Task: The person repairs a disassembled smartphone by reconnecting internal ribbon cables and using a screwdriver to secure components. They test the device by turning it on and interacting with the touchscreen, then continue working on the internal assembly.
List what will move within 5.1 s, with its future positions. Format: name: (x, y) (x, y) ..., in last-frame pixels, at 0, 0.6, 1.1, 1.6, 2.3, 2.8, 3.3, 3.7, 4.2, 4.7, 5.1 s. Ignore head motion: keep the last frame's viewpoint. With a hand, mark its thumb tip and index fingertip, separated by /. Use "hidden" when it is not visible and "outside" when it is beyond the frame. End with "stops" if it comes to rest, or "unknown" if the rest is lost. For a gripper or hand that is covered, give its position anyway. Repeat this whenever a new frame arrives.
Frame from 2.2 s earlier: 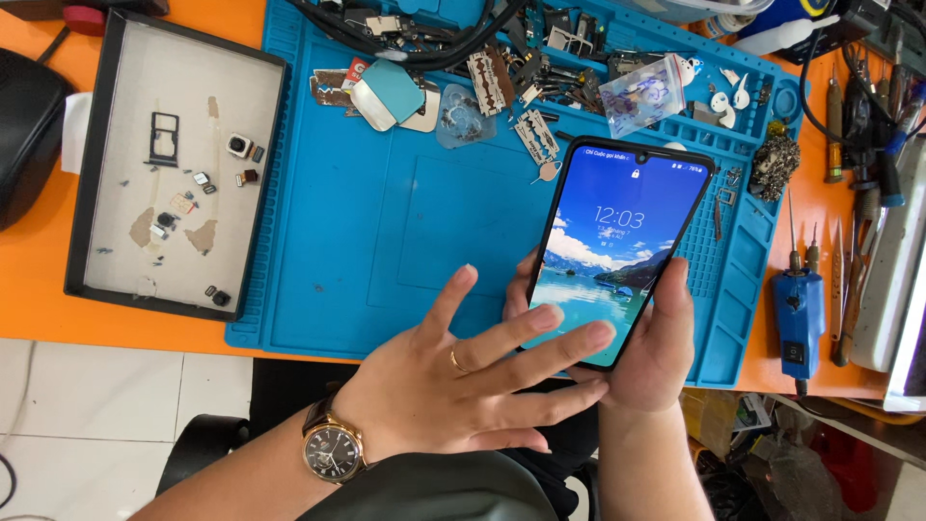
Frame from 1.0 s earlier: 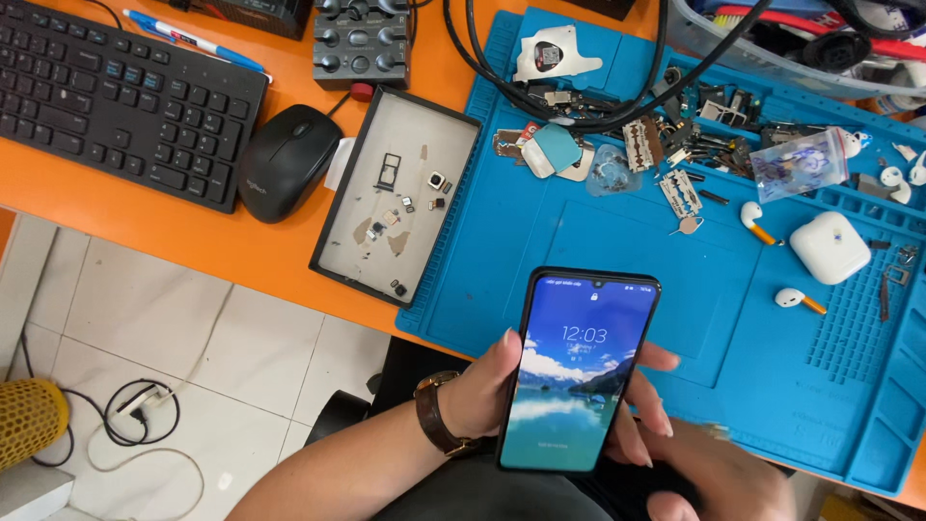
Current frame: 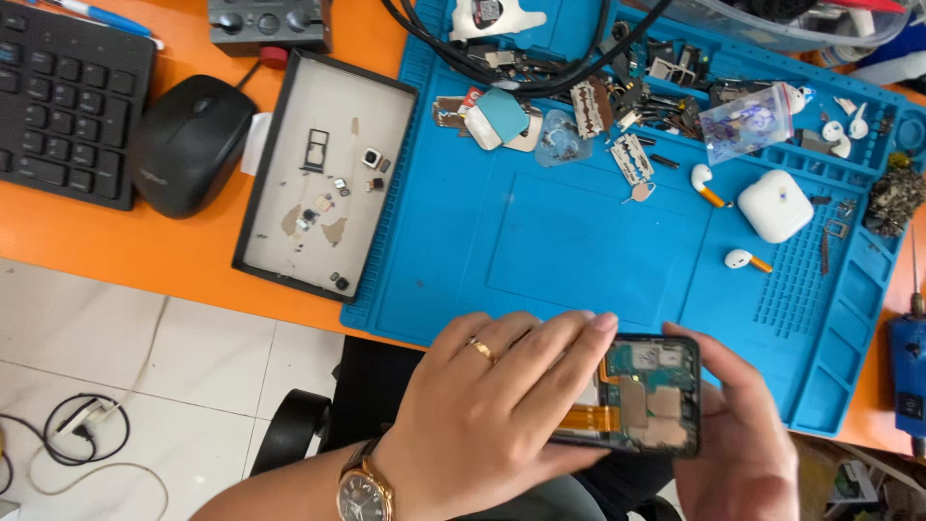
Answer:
black smartphone with open back: (586, 394) (613, 383) (617, 388) (596, 394) (593, 393) (606, 358) (578, 334) (569, 325) (564, 322) (564, 325) (557, 320)
left hand: (620, 466)/(613, 328) (609, 427)/(597, 335) (619, 429)/(621, 361) (595, 442)/(636, 410) (596, 434)/(627, 410) (569, 406)/(561, 329) (536, 381)/(503, 292) (527, 368)/(510, 287) (518, 339)/(506, 292) (521, 348)/(510, 296) (516, 354)/(503, 294)
right hand: (762, 477)/(680, 337) (656, 408)/(708, 324) (658, 413)/(715, 330) (639, 421)/(681, 321) (628, 424)/(683, 318) (643, 404)/(694, 295) (634, 346)/(668, 288) (549, 392)/(553, 353) (495, 430)/(525, 363) (507, 424)/(519, 371) (514, 387)/(516, 356)

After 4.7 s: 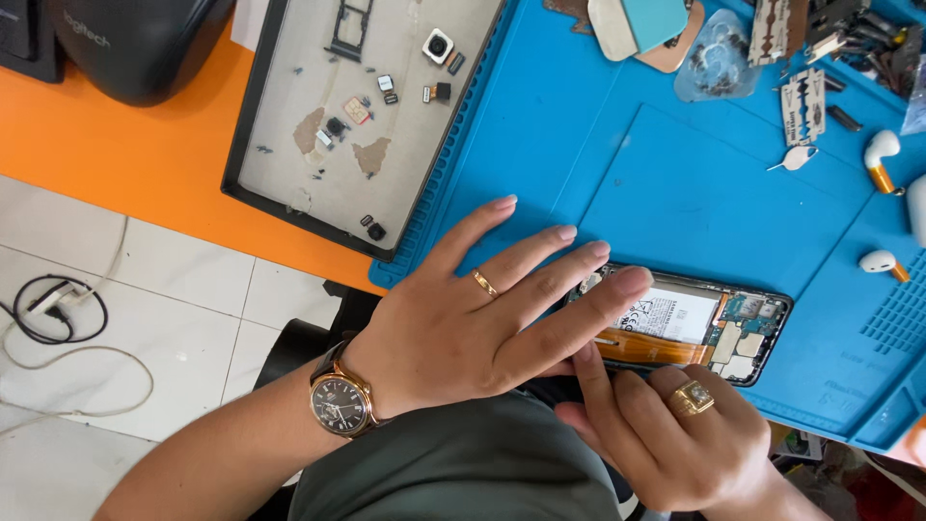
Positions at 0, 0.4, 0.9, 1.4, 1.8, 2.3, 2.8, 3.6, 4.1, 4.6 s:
black smartphone with open back: (670, 323) (670, 321) (704, 325) (699, 329) (708, 328) (767, 387) (685, 364) (689, 329) (658, 332) (679, 366)
left hand: (609, 345)/(631, 290) (607, 356)/(627, 290) (620, 368)/(636, 289) (608, 379)/(628, 282) (669, 400)/(720, 290) (748, 495)/(744, 337) (614, 410)/(747, 371) (615, 303)/(739, 345) (584, 326)/(739, 334) (608, 379)/(745, 361)
right hand: (560, 416)/(585, 360) (582, 382)/(590, 345) (593, 380)/(593, 337) (720, 380)/(742, 337) (702, 385)/(743, 337) outside (744, 446)/(772, 406) (849, 508)/(818, 317) outside (889, 451)/(902, 334)

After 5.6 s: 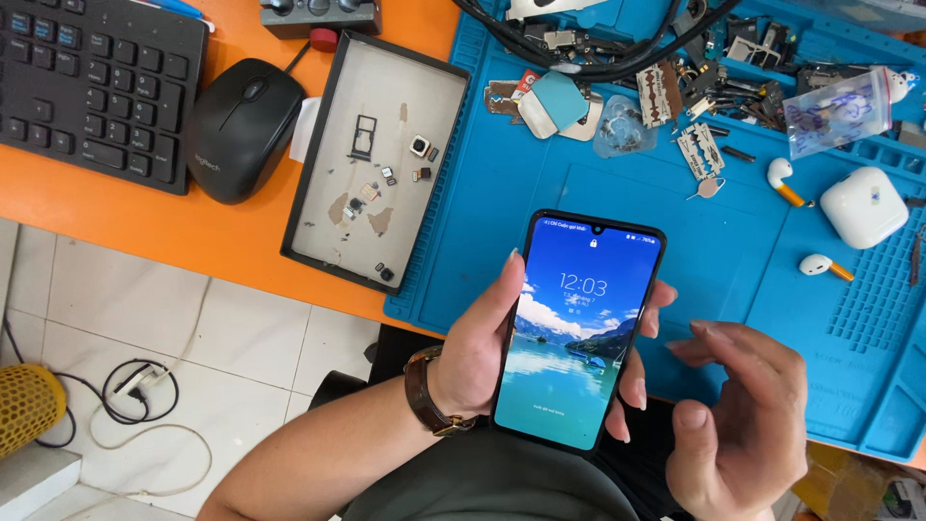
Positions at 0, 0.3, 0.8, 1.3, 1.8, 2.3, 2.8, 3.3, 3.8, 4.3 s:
black smartphone with open back: (577, 331) (580, 335) (577, 338) (572, 339) (577, 336) (580, 337) (581, 337) (609, 346) (612, 357) (607, 363)
left hand: (512, 263)/(665, 301) (514, 269)/(670, 297) (508, 254)/(667, 298) (504, 257)/(661, 302) (510, 258)/(659, 312) (516, 259)/(662, 321) (509, 268)/(568, 257) (547, 312)/(593, 277) (574, 301)/(667, 345) (575, 302)/(660, 345)
right hand: (691, 409)/(713, 340) (695, 405)/(712, 336) (648, 421)/(646, 358) (635, 415)/(638, 361) (643, 416)/(645, 354) (643, 414)/(648, 358) (643, 410)/(650, 352) (605, 490)/(601, 378) (669, 458)/(721, 308) (648, 455)/(676, 293)

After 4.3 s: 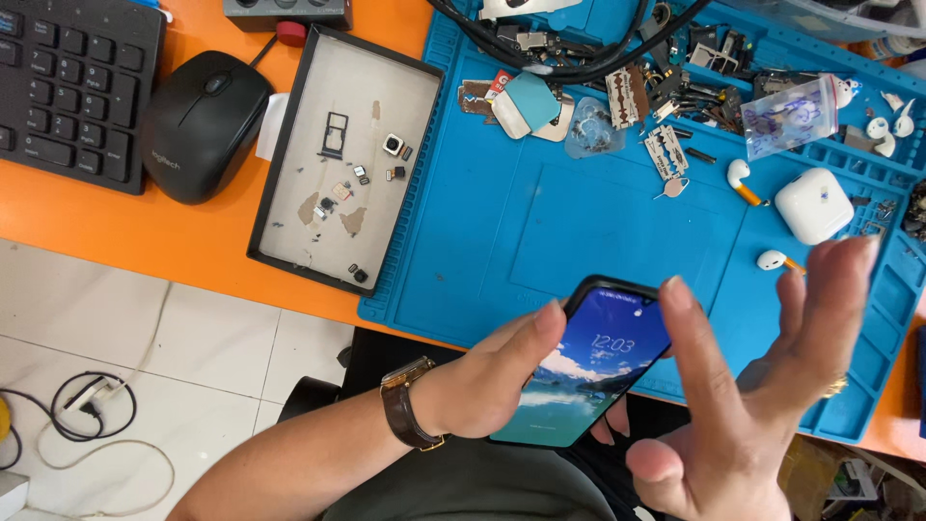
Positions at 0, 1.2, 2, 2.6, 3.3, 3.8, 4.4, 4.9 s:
black smartphone with open back: (584, 365) (566, 337) (583, 348) (577, 341) (567, 309) (561, 312) (579, 322) (582, 330)
left hand: (553, 306)/(635, 346) (507, 265)/(638, 329) (521, 325)/(556, 292) (515, 297)/(558, 265) (506, 248)/(608, 266) (505, 235)/(633, 281) (520, 272)/(565, 257) (527, 277)/(545, 257)
right hand: (626, 457)/(650, 296) (652, 375)/(656, 317) (660, 392)/(668, 318) (657, 396)/(663, 313) (663, 454)/(599, 324) (661, 511)/(578, 419) (655, 463)/(650, 306) (679, 440)/(670, 306)

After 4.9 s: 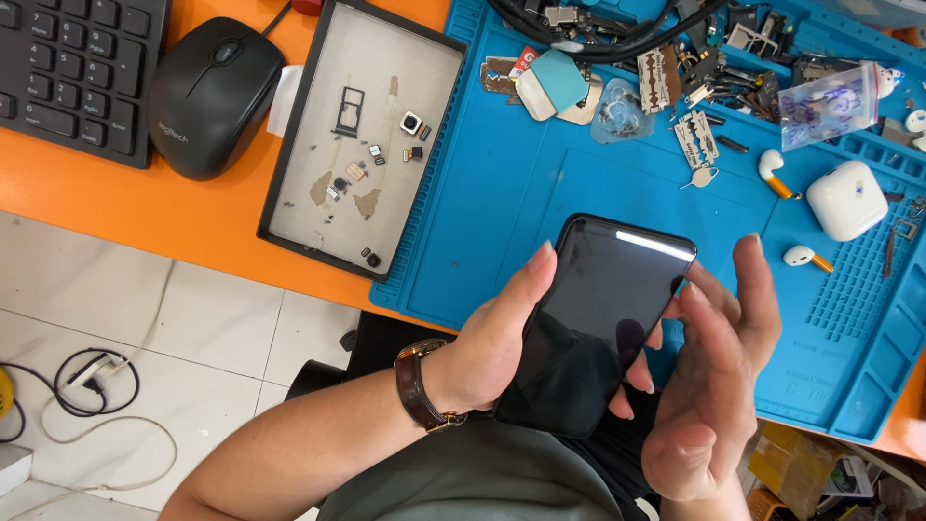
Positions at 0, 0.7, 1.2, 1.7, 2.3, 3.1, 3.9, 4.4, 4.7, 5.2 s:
black smartphone with open back: (593, 326) (596, 328) (597, 339) (594, 336) (650, 458) (652, 469) (657, 462) (651, 447) (661, 454) (636, 447)
left hand: (539, 270)/(555, 249) (541, 273)/(559, 256) (554, 278)/(601, 279) (548, 275)/(569, 264) (586, 415)/(684, 437) (572, 429)/(657, 464) (589, 427)/(681, 452) (588, 424)/(677, 463) (591, 437)/(687, 444) (581, 406)/(684, 431)
right hand: (700, 444)/(690, 304) (584, 492)/(580, 348) (636, 452)/(659, 307) (537, 437)/(638, 398) (737, 479)/(724, 377) (730, 456)/(719, 404) (743, 484)/(714, 402) (726, 450)/(705, 379) (732, 460)/(710, 387) (728, 439)/(696, 365)

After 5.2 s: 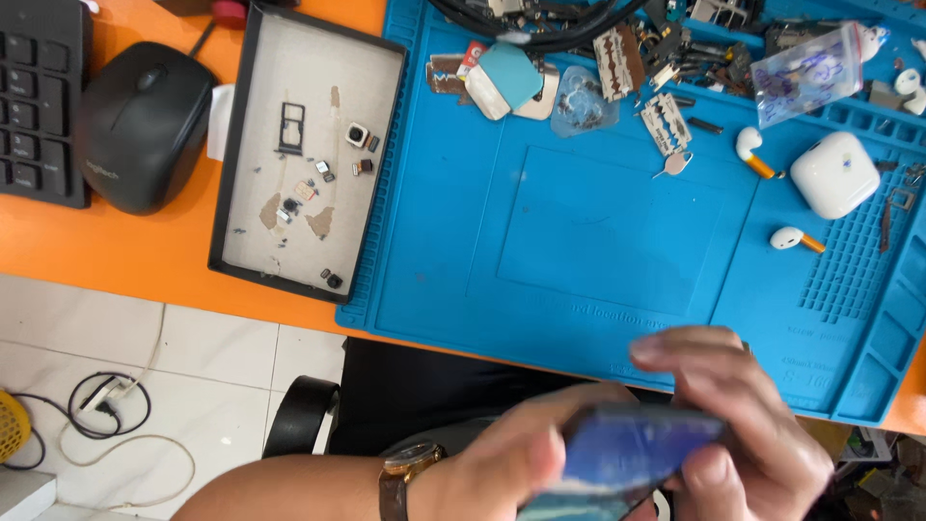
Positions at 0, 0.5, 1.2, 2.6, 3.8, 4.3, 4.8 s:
black smartphone with open back: (615, 470) (586, 406) (585, 391) (588, 393) (572, 375) (571, 361) (518, 311)
left hand: (549, 435)/(670, 443) (527, 341)/(548, 294) (529, 322)/(566, 287) (543, 337)/(601, 325) (512, 319)/(535, 278) (520, 282)/(611, 299) (418, 227)/(616, 249)
right hand: (712, 458)/(679, 373) (657, 364)/(644, 284) (650, 350)/(638, 268) (587, 416)/(748, 281) (579, 486)/(660, 432) (614, 434)/(655, 376) unknown

